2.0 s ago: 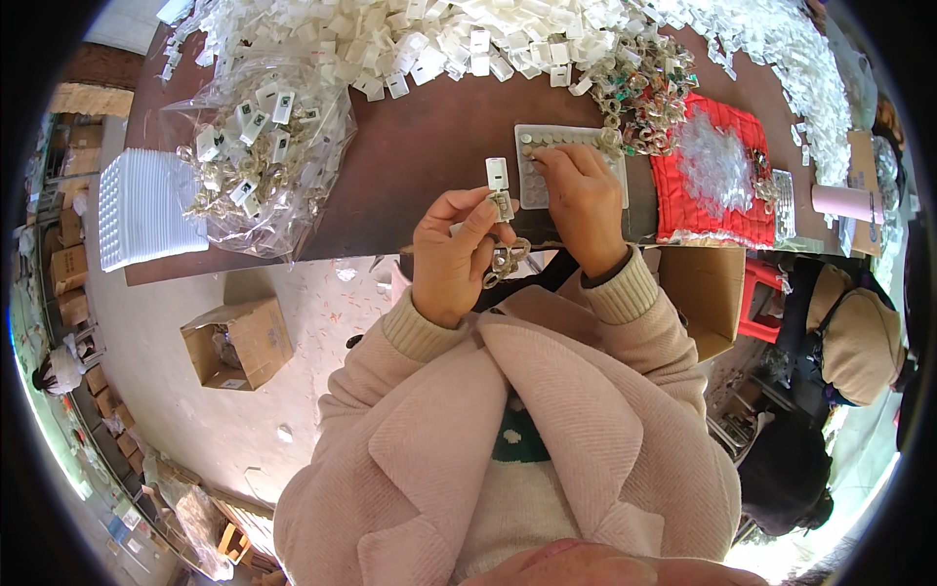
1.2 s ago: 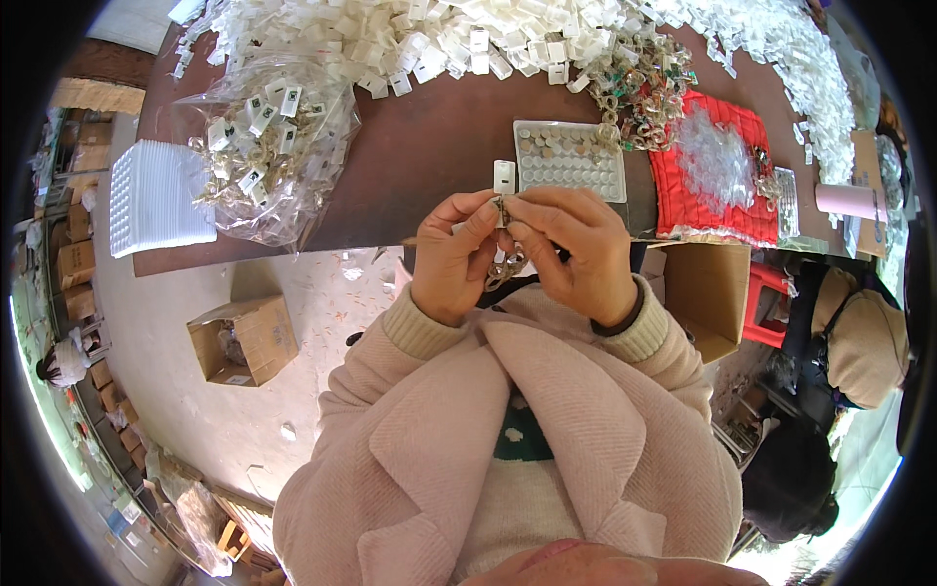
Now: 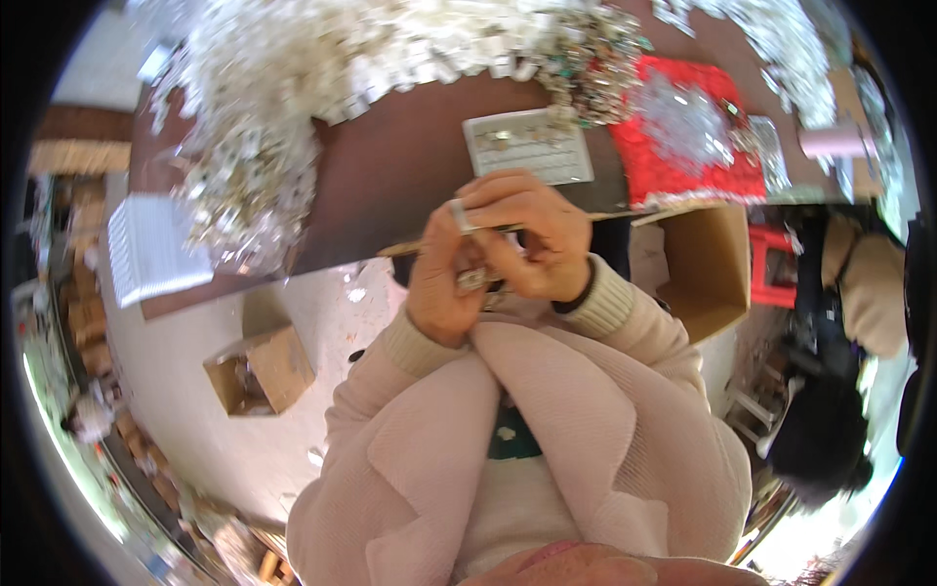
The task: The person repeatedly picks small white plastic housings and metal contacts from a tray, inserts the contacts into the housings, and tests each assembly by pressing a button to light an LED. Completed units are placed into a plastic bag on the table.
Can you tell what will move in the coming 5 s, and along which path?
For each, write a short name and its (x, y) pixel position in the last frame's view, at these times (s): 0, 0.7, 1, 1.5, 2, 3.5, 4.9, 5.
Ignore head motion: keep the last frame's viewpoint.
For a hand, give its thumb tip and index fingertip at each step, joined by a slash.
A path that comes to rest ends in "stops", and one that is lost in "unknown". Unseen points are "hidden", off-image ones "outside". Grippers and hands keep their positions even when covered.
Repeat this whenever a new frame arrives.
white plastic housing with LED wire: (461, 218) (479, 205) (506, 213) (477, 214) (485, 210) (507, 222) (457, 228) (457, 228)
left hand: (442, 218)/(470, 202) (454, 203)/(471, 193) (502, 216)/(518, 215) (452, 204)/(478, 205) (465, 206)/(477, 198) (484, 216)/(496, 200) stops
right hand: (481, 228)/(475, 219) (514, 248)/(518, 234) (599, 217)/(602, 209) (663, 161)/(664, 153) (641, 135)/(642, 131) (560, 187)/(557, 166) (517, 222)/(516, 201) (517, 222)/(518, 203)

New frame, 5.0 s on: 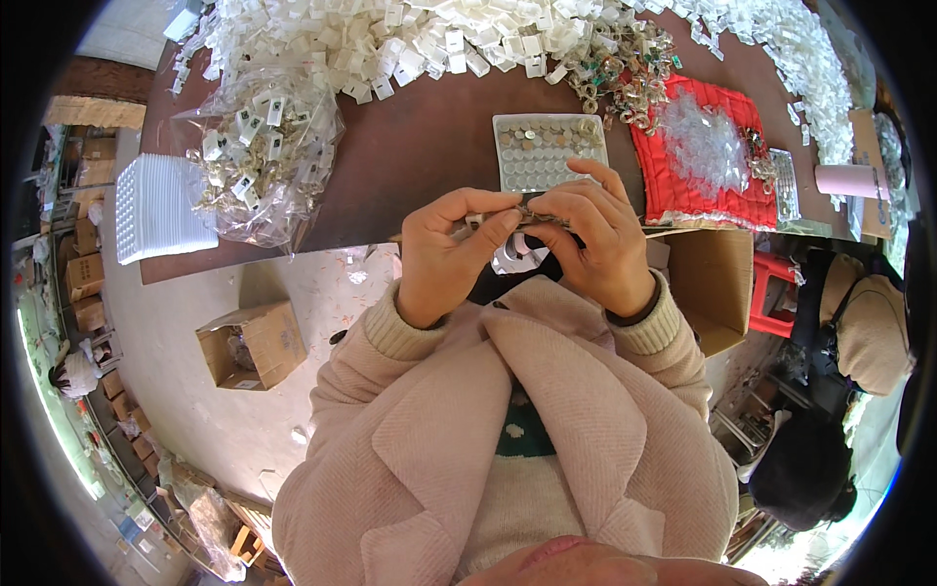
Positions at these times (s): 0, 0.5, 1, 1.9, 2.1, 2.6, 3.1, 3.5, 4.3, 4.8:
white plastic housing with LED wire: (476, 221) (497, 123) (509, 76) (473, 222) (457, 225) (452, 231) (450, 233) (442, 237) (444, 229) (445, 220)
white hinged plastic housing: hidden hidden (533, 74) (517, 195) (495, 186) (483, 196) (481, 198) (468, 193) stops
green circuit board with coiled LED wire: (536, 217) (578, 200) (609, 200) (536, 212) (516, 205) (510, 213) (505, 218) (494, 218) (498, 229) (498, 237)
left hand: (510, 216)/(515, 199) (537, 134)/(529, 125) (530, 89)/(511, 79) (503, 220)/(507, 186) (488, 219)/(482, 192) (494, 227)/(475, 205) (492, 231)/(471, 208) (482, 226)/(457, 203) (466, 222)/(454, 204) (459, 206)/(458, 192)
right hand: (536, 223)/(540, 204) (578, 209)/(584, 196) (609, 213)/(617, 200) (549, 219)/(547, 201) (530, 215)/(531, 201) (522, 221)/(523, 203) (516, 232)/(512, 211) (504, 234)/(501, 206) (496, 239)/(492, 208) (534, 150)/(530, 135)

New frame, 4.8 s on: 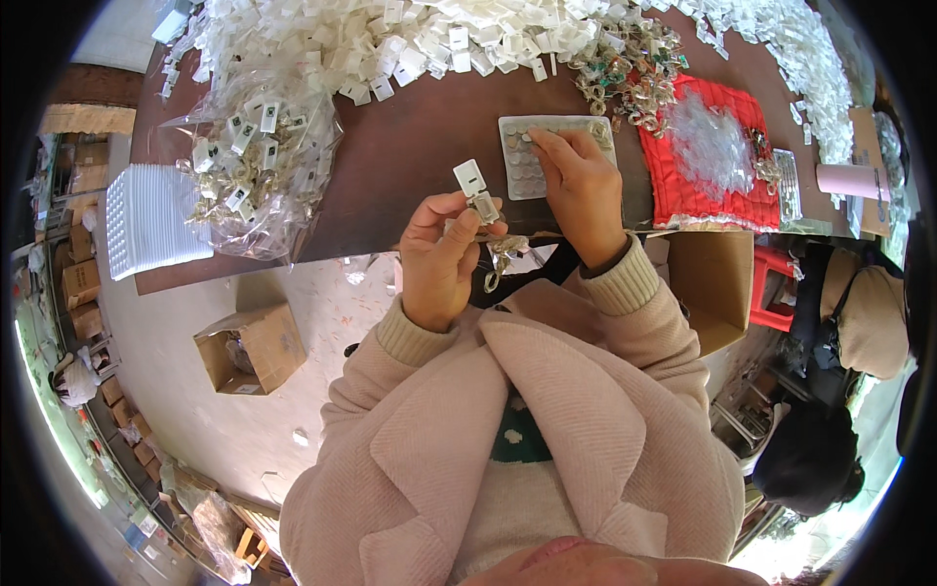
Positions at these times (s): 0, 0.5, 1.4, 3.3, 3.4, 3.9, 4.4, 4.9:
white hinged plastic housing: (477, 193) (475, 190) (486, 190) (491, 218) (490, 218) (472, 212) (524, 223) (523, 221)
green circuit board with coiled LED wire: (505, 245) (499, 243) (500, 250) (508, 270) (505, 272) (488, 267) (538, 263) (532, 270)
silver button cell: (526, 138) (518, 138) (477, 204) hidden hidden hidden hidden hidden
left hand: (465, 213)/(464, 198) (459, 209)/(459, 193) (471, 215)/(475, 196) (461, 215)/(483, 205) (460, 216)/(483, 206) (463, 215)/(476, 209) (504, 217)/(513, 208) (502, 214)/(513, 204)
right hand: (541, 153)/(536, 137) (539, 152)/(532, 139) (512, 221)/(490, 194) (504, 230)/(495, 211) (505, 235)/(493, 219) (501, 239)/(485, 219) (678, 176)/(683, 161) (676, 187)/(680, 179)

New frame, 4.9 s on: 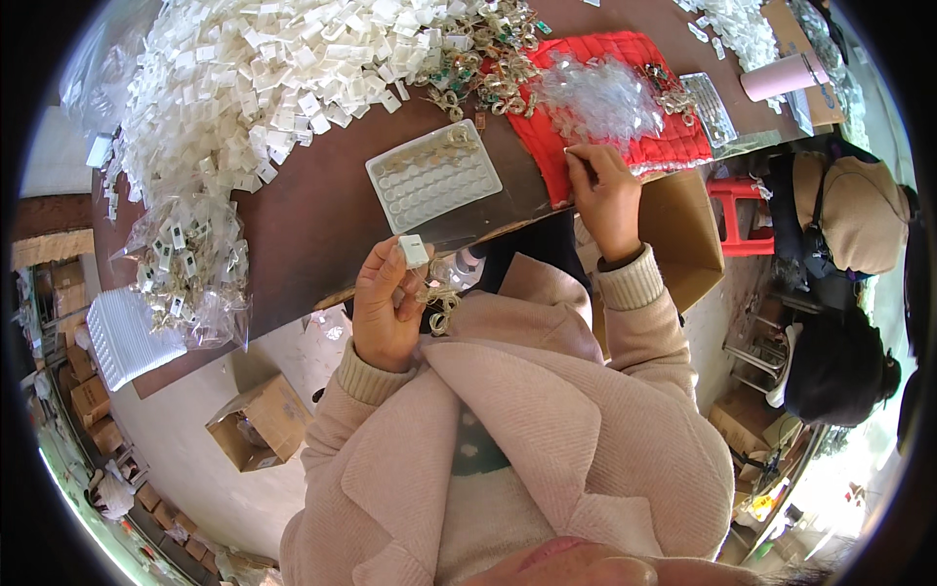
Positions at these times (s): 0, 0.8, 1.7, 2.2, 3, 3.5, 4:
white hinged plastic housing: (413, 251) (418, 259) (404, 254) (385, 261) (373, 281) (125, 336) hidden
green circuit board with coiled LED wire: (436, 293) (431, 297) (425, 291) (418, 301) (415, 315) hidden hidden
green circuit board with coiled LED wire: hidden hidden (475, 154) (494, 165) (409, 260) (444, 232) (446, 246)
small clear plastic tab: (567, 151) (431, 254) hidden hidden hidden hidden hidden
left hand: (389, 251)/(400, 237) (399, 268)/(401, 247) (387, 251)/(396, 235) (404, 256)/(405, 241) (395, 262)/(402, 243) (130, 302)/(125, 295) (147, 262)/(123, 242)
right hand: (573, 157)/(574, 147) (449, 243)/(431, 241) (467, 167)/(476, 145) (493, 182)/(487, 148) (433, 268)/(404, 244) (439, 236)/(429, 213) (440, 247)/(429, 229)

